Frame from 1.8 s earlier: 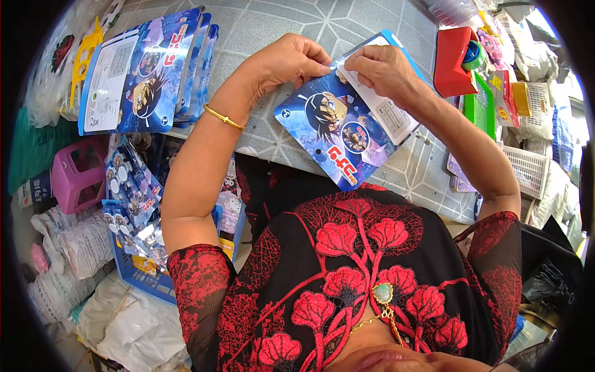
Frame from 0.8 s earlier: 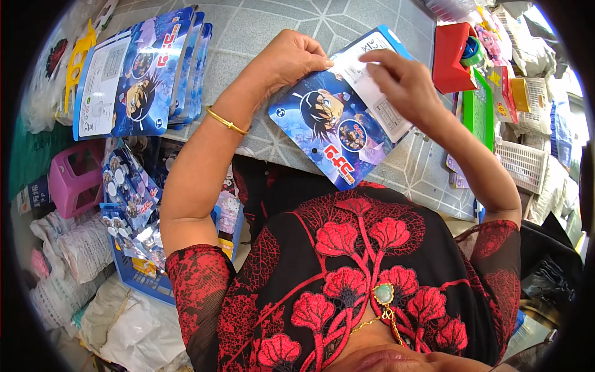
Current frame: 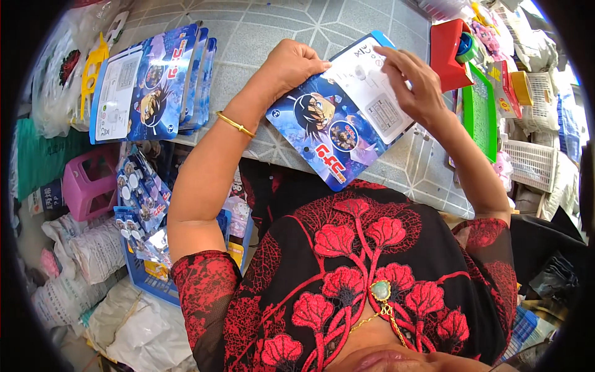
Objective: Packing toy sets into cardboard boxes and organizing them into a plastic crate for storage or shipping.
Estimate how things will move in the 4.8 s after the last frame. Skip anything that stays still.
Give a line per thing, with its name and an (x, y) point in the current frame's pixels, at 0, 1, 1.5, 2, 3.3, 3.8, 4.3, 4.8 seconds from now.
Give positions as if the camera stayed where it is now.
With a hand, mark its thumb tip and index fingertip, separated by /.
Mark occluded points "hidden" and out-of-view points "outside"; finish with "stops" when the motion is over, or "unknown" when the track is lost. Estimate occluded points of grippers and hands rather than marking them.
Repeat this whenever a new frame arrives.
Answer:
blue Conan walkie-talkie toy pack: (342, 112) (327, 105) (342, 83) (195, 178) (137, 272) (130, 313) (121, 344) (131, 327)
left hand: (330, 65)/(322, 73) (245, 77)/(268, 72) (271, 155)/(251, 112) (208, 233)/(187, 209) (148, 286)/(140, 282) (147, 336)/(138, 331) outside/(121, 369) (127, 367)/(117, 358)
right hand: (394, 73)/(378, 52) (356, 122)/(339, 110) (377, 94)/(372, 78) (249, 139)/(214, 122) (243, 128)/(241, 127) (247, 107)/(242, 107) (233, 114)/(222, 108) (240, 116)/(232, 111)

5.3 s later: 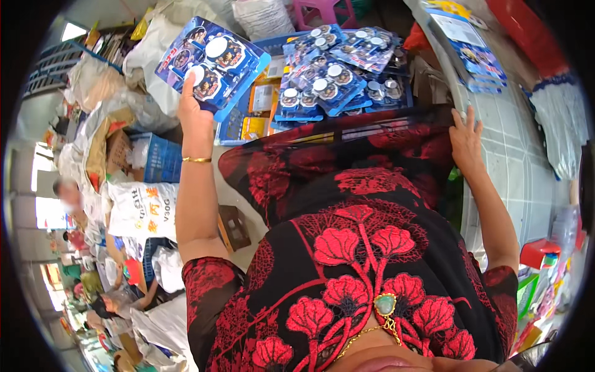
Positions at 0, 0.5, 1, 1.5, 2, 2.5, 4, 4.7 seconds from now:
blue Conan walkie-talkie toy pack: (212, 67) (203, 124) (207, 110) (249, 89) (266, 75) (280, 73) (272, 47) (272, 47)
blue Conan walkie-talkie toy pack: (367, 49) (367, 49) (367, 49) (367, 49) (367, 49) (367, 49) (396, 70) (381, 60)
left hand: (193, 75)/(198, 70) (199, 130)/(195, 131) (214, 117)/(207, 120) (259, 95)/(252, 100) (275, 79)/(266, 82) (285, 75)/(284, 84) (314, 73)/(314, 69) (399, 82)/(384, 52)
right hand: (457, 136)/(456, 132) (480, 132)/(473, 121) (429, 136)/(413, 121) (470, 155)/(458, 138) (466, 153)/(454, 140) (466, 154)/(454, 139) (415, 46)/(429, 52) (414, 46)/(423, 55)

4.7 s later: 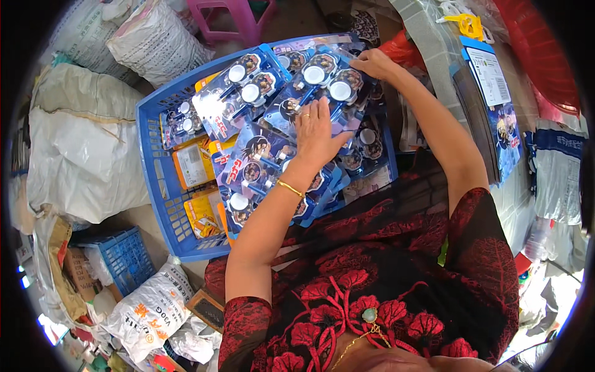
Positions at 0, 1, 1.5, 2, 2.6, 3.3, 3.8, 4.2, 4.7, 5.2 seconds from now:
blue Conan walkie-talkie toy pack: (318, 98) (152, 118) (173, 122) (187, 115) (181, 118) stops
blue Conan walkie-talkie toy pack: (240, 91) (240, 91) (240, 91) (240, 91) (240, 93) (224, 95) (144, 169) (179, 173) (201, 159) (200, 159)
left hand: (348, 133)/(326, 98) (155, 137)/(142, 132) (163, 130)/(161, 132) (184, 117)/(175, 144) (211, 131)/(197, 128) (220, 129)/(207, 129) (144, 178)/(132, 181) (191, 177)/(177, 184) (209, 163)/(202, 180) (209, 159)/(201, 178)
right hand: (350, 62)/(359, 65) (281, 69)/(269, 44) (329, 134)/(312, 118) (332, 137)/(316, 125) (267, 56)/(278, 32) (252, 38)/(256, 30) (174, 136)/(180, 120) (218, 118)/(216, 99) (259, 127)/(247, 113) (256, 145)/(243, 137)

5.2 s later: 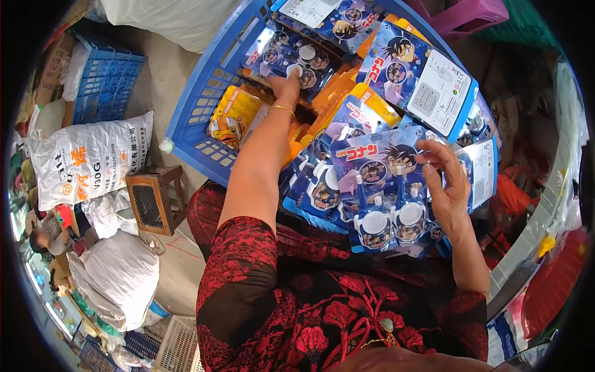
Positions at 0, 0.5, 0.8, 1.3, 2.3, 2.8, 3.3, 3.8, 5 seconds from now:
blue Conan walkie-talkie toy pack: (290, 61) (303, 63) (294, 62) (283, 72) (283, 72) (283, 72) (283, 72) (283, 72) hidden
blue Conan walkie-talkie toy pack: (416, 79) (416, 79) (415, 79) (443, 39) (353, 42) (313, 62) (291, 66) (313, 10) (317, 46)
left hand: (297, 71)/(268, 77) (308, 71)/(282, 80) (290, 82)/(263, 80) (435, 111)/(398, 63) (206, 64)/(286, 23) (280, 62)/(284, 55) (271, 61)/(254, 57) (300, 26)/outside (311, 59)/(318, 55)
right hand: (428, 167)/(428, 145) (476, 117)/(486, 103) (456, 81)/(463, 74) (495, 74)/(498, 66) (449, 15)/(443, 4) (340, 105)/(348, 83) (390, 169)/(388, 147) (451, 40)/(421, 32) (359, 71)/(355, 60)

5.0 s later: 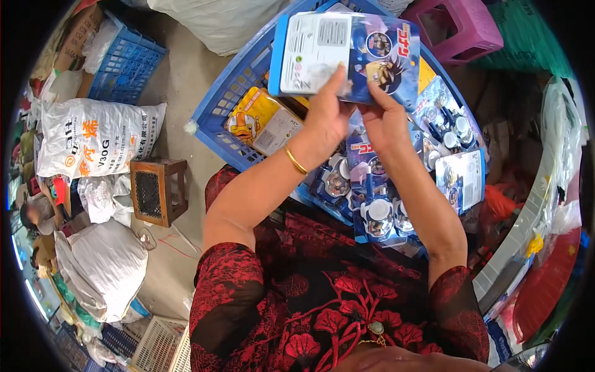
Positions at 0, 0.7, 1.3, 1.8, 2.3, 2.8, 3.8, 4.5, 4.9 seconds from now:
blue Conan walkie-talkie toy pack: (346, 58) (308, 72) (313, 71) stops
blue Conan walkie-talkie toy pack: (381, 191) (387, 187) (387, 183) (387, 184) (419, 178) (265, 91) (267, 122) (270, 135) (270, 135)
blue Conan walkie-talkie toy pack: (333, 175) (333, 175) (333, 175) (333, 175) (333, 175) (333, 175) (333, 175) (355, 168) (349, 183)
left hand: (340, 68)/(344, 66) (305, 77)/(298, 71) (313, 73)/(289, 76) (334, 102)/(315, 81) (382, 205)/(365, 127) (261, 101)/(244, 89) (286, 133)/(268, 106) (340, 179)/(327, 161) (338, 204)/(329, 166)
right hand: (375, 82)/(372, 73) (423, 164)/(422, 150) (423, 162)/(422, 149) (417, 157)/(420, 150) (479, 145)/(468, 135) (366, 74)/(360, 62) (399, 125)/(401, 116) (356, 207)/(364, 188) (398, 178)/(402, 161)

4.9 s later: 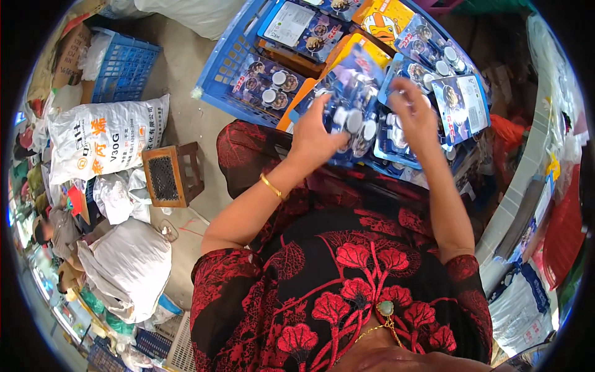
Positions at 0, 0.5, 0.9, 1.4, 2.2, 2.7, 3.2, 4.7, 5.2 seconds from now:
blue Conan walkie-talkie toy pack: (303, 31) (303, 31) (303, 31) (303, 31) (296, 45) (296, 44) (300, 39) (304, 33) (304, 33)
blue Conan walkie-talkie toy pack: (349, 107) (321, 87) (261, 74) (268, 88) stops
left hand: (344, 133)/(328, 98) (275, 99)/(283, 87) (236, 85)/(235, 70) (288, 79)/(295, 50) (304, 73)/(296, 50) (303, 72)/(292, 53) (303, 67)/(292, 68) (268, 112)/(290, 75) (273, 84)/(275, 57)
right hand: (396, 97)/(397, 84) (383, 66)/(366, 64) (290, 60)/(291, 53) (299, 91)/(297, 85) (351, 86)/(346, 72) (311, 35)/(312, 32) (316, 21)/(318, 20) (410, 109)/(404, 89) (456, 103)/(458, 90)

